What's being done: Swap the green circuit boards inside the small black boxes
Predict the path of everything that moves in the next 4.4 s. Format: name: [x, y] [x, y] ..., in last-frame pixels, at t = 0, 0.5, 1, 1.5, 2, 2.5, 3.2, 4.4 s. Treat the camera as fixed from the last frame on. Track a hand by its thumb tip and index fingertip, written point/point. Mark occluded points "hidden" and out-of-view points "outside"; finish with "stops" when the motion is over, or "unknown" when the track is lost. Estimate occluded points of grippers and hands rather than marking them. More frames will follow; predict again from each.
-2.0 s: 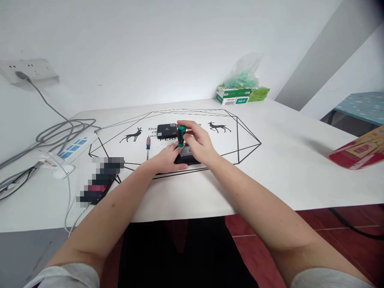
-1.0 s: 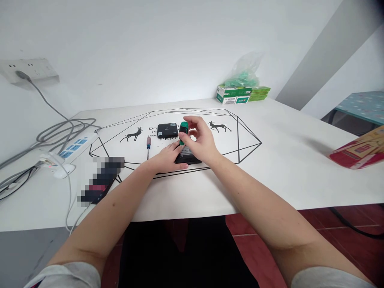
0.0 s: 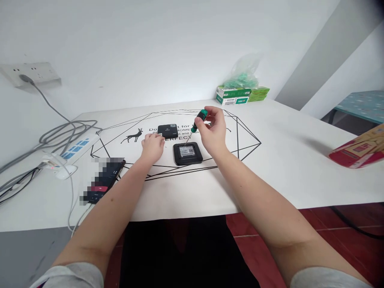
green-handled screwdriver: [197, 125] [209, 132] [212, 138] stops
small blue and red screwdriver: [149, 145] [149, 143] [159, 138] [161, 138] [161, 136] [162, 138] [169, 135] [161, 142]
left hand: [161, 141]/[164, 141] [151, 137]/[149, 136] [157, 130]/[150, 131] [159, 130]/[152, 130] [164, 133]/[152, 122] [166, 136]/[151, 123] [171, 137]/[160, 120] [166, 144]/[155, 132]
right hand: [196, 118]/[203, 109] [207, 136]/[205, 131] [191, 166]/[182, 145] [190, 166]/[182, 146] [190, 166]/[182, 146] [190, 166]/[182, 145] [189, 166]/[181, 146] [191, 166]/[177, 147]

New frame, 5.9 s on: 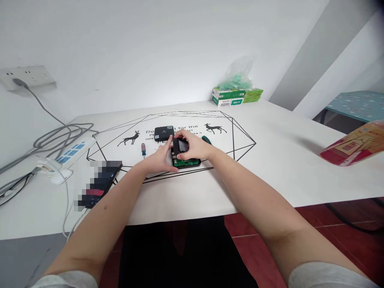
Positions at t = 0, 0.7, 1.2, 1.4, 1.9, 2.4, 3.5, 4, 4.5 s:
green-handled screwdriver: [206, 140] [206, 140] [206, 140] [206, 140] [206, 140] [206, 140] hidden hidden [216, 146]
black box cover with label: [185, 148] [186, 153] [185, 173] stops
black box shell: [186, 161] [171, 150] [176, 151] [178, 152] [178, 151] [180, 153] [175, 147] stops
green circuit board: [187, 162] [171, 150] [176, 150] [178, 151] [177, 151] [179, 153] [197, 142] stops
left hand: [180, 171]/[172, 138] [167, 163]/[163, 137] [171, 162]/[165, 135] [171, 163]/[167, 136] [173, 162]/[169, 140] [175, 158]/[175, 148] [170, 153]/[167, 152] [172, 152]/[168, 152] [179, 172]/[174, 164]
right hand: [178, 157]/[175, 140] [187, 144]/[176, 137] [201, 178]/[195, 167] [189, 167]/[194, 160] [173, 156]/[172, 157] [174, 152]/[172, 153] [204, 137]/[202, 130] [202, 137]/[202, 133] [212, 143]/[214, 137]

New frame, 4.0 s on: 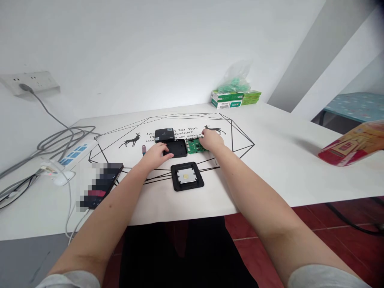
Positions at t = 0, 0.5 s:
left hand: [172, 154]/[169, 154] [179, 174]/[174, 165]
right hand: [201, 139]/[201, 135] [212, 144]/[213, 139]

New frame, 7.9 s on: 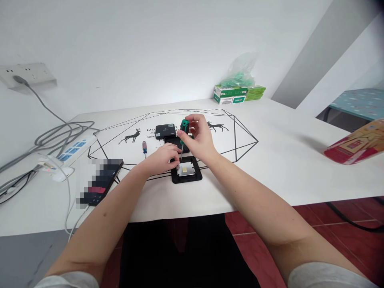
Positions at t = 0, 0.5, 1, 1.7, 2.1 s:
green-handled screwdriver: [184, 134] [183, 136] [180, 140] [173, 149] [174, 149]
left hand: [178, 162]/[177, 167] [155, 141]/[158, 143] [178, 175]/[181, 158] [178, 177]/[182, 157] [178, 177]/[180, 153]
right hand: [179, 132]/[184, 120] [178, 134]/[182, 123] [175, 138]/[179, 126] [168, 152]/[169, 141] [169, 149]/[172, 139]

